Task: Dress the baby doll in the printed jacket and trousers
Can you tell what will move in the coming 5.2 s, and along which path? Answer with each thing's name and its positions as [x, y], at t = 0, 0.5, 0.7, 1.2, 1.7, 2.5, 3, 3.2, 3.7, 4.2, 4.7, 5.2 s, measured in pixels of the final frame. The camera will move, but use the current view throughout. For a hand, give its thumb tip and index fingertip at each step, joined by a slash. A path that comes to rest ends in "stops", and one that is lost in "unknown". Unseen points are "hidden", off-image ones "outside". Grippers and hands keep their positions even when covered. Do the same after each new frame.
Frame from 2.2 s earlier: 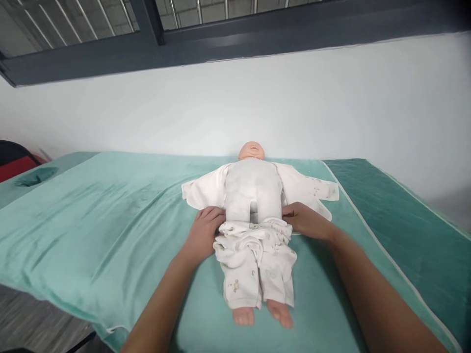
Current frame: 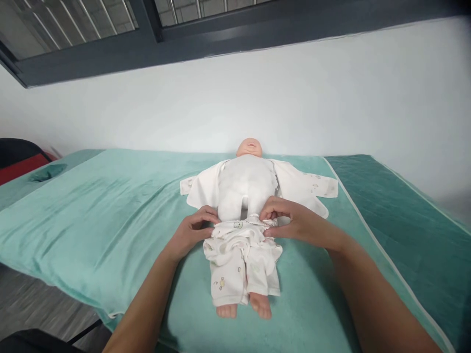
white printed baby trousers: [243, 257] [241, 252] [242, 253] [243, 253] [243, 246] [241, 240] [239, 241] [241, 241] stops
left hand: [218, 230]/[219, 228] [218, 212]/[216, 211] [217, 207]/[216, 205] [232, 206]/[233, 213] [226, 194]/[230, 186] [226, 181]/[221, 187] [225, 183]/[221, 192] [224, 183]/[221, 181] [229, 184]/[235, 192] [229, 181]/[241, 191] [229, 181]/[244, 192] [231, 181]/[241, 186]
right hand: [265, 234]/[263, 225] [253, 233]/[263, 226] [246, 230]/[255, 225] [250, 220]/[248, 216] [269, 201]/[268, 202] [277, 184]/[278, 194] [268, 206]/[272, 201] [275, 197]/[277, 191] [269, 199]/[265, 190] [269, 200]/[263, 185] [262, 201]/[262, 188] [262, 200]/[263, 184]

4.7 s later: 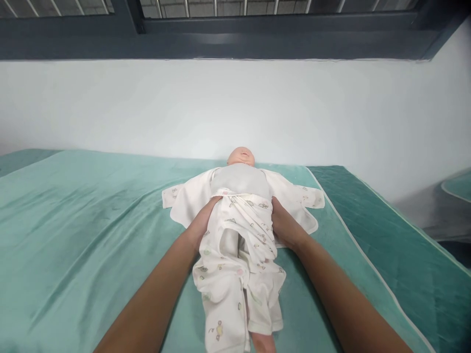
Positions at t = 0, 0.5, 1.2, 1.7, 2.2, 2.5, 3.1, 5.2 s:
white printed baby trousers: [239, 263] [241, 263] [239, 261] [239, 262] [241, 252] [239, 254] [240, 252] [240, 250]
left hand: [223, 195]/[239, 206] [226, 195]/[236, 200] [216, 199]/[216, 193] [225, 194]/[225, 198] [226, 177]/[222, 187] [228, 186]/[220, 194] [224, 181]/[217, 188] [218, 203]/[217, 192]
right hand: [257, 215]/[256, 201] [258, 215]/[257, 197] [271, 210]/[267, 205] [271, 203]/[265, 199] [264, 194]/[263, 193] [264, 191]/[265, 196] [261, 184]/[264, 190] unknown

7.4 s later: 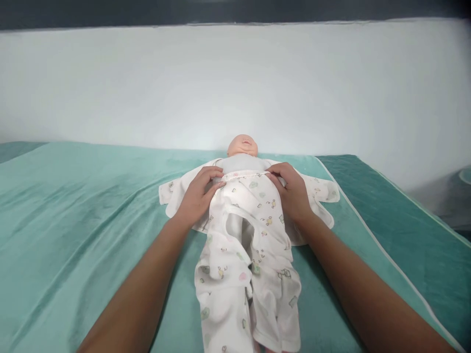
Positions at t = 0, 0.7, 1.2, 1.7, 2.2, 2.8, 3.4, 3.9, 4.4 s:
white printed baby trousers: [247, 253] [249, 250] [247, 241] [249, 239] [249, 241] [248, 239] [249, 239] [243, 239] [242, 239]
left hand: [225, 184]/[228, 181] [228, 177]/[229, 178] [227, 167]/[227, 171] [230, 170]/[225, 177] [221, 181]/[218, 184] [223, 189]/[217, 189] [219, 186]/[212, 193] [211, 172]/[208, 182] [219, 164]/[214, 173]
right hand: [270, 176]/[267, 180] [271, 169]/[271, 176] [247, 162]/[258, 170] [260, 154]/[273, 166] [254, 160]/[263, 170] [248, 167]/[254, 171] [254, 163]/[259, 171] [259, 162]/[266, 170] [257, 163]/[263, 170]

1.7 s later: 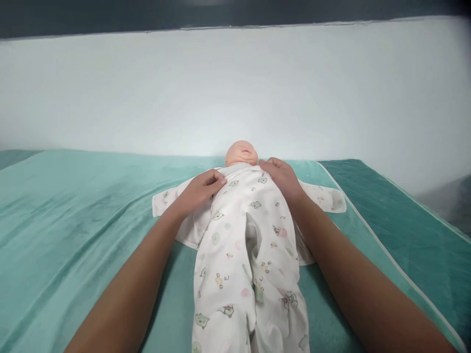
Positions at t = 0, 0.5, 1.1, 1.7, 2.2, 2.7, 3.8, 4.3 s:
white printed baby trousers: [249, 257] [249, 260] [248, 258] [250, 259] [242, 258] [242, 257] [243, 250] [238, 262]
left hand: [227, 179]/[222, 187] [218, 191]/[215, 194] [220, 201]/[214, 200] [215, 197]/[208, 205] [207, 182]/[204, 192] [216, 172]/[211, 182] [222, 171]/[223, 172] [215, 189]/[222, 174]
right hand: [260, 161]/[274, 174] [253, 168]/[263, 178] [247, 176]/[253, 180] [253, 172]/[259, 180] [259, 170]/[266, 179] [256, 171]/[263, 178] [255, 166]/[258, 173] [267, 185]/[257, 177]

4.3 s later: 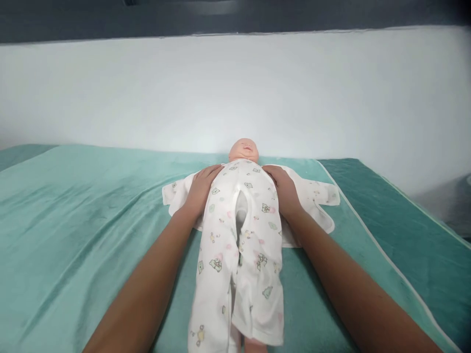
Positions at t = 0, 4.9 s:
white printed baby trousers: [239, 245] [260, 243]
baby doll: [242, 203] [251, 198]
left hand: [219, 181]/[226, 168] [233, 190]/[235, 187]

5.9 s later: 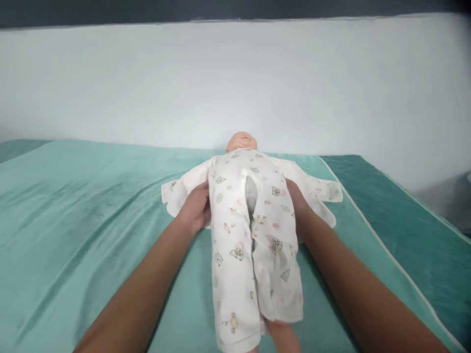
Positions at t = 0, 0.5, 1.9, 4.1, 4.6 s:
white printed baby trousers: [254, 235] [251, 234] [254, 245] [251, 232] [255, 230]
baby doll: [249, 193] [250, 199] [269, 231] [251, 200] [251, 197]
left hand: [224, 193]/[228, 180] [212, 194]/[213, 188] outside [229, 236]/[230, 229] [231, 235]/[231, 234]
right hand: [270, 186]/[267, 187] [278, 195]/[273, 181] [307, 333]/[300, 314] unknown

